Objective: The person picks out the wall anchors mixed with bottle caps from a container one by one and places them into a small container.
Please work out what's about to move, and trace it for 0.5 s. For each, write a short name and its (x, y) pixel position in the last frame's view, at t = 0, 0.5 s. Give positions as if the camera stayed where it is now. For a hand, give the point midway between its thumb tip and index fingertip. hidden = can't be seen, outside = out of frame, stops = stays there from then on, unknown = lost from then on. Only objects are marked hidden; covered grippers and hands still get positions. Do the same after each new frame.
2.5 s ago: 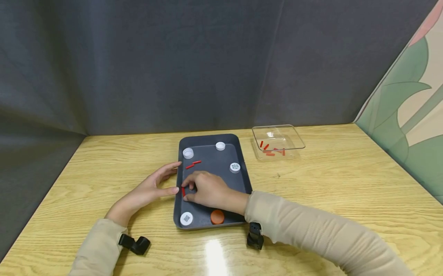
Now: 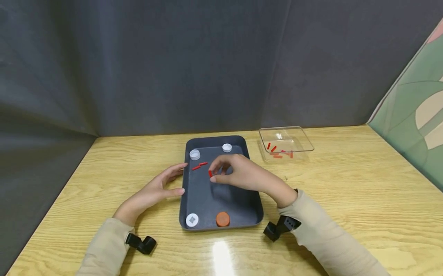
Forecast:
red wall anchor: (210, 174) (222, 162)
right hand: (215, 178) (227, 165)

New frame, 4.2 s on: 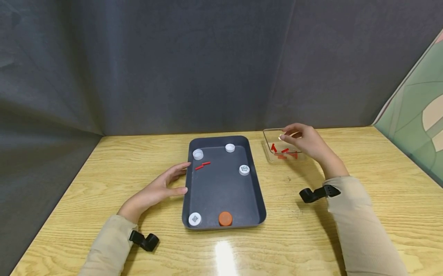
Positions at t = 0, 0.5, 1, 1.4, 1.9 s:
right hand: (286, 135) (280, 134) (273, 133) (267, 133) (258, 135)

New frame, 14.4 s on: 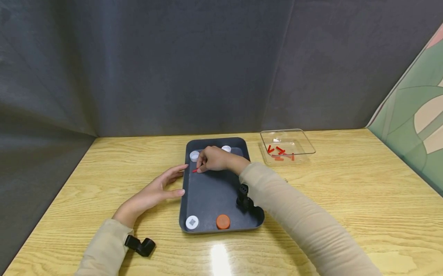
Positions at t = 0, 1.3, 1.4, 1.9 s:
red wall anchor: (196, 170) (196, 160) (197, 158) (206, 156)
right hand: (203, 171) (204, 160) (205, 159) (213, 157)

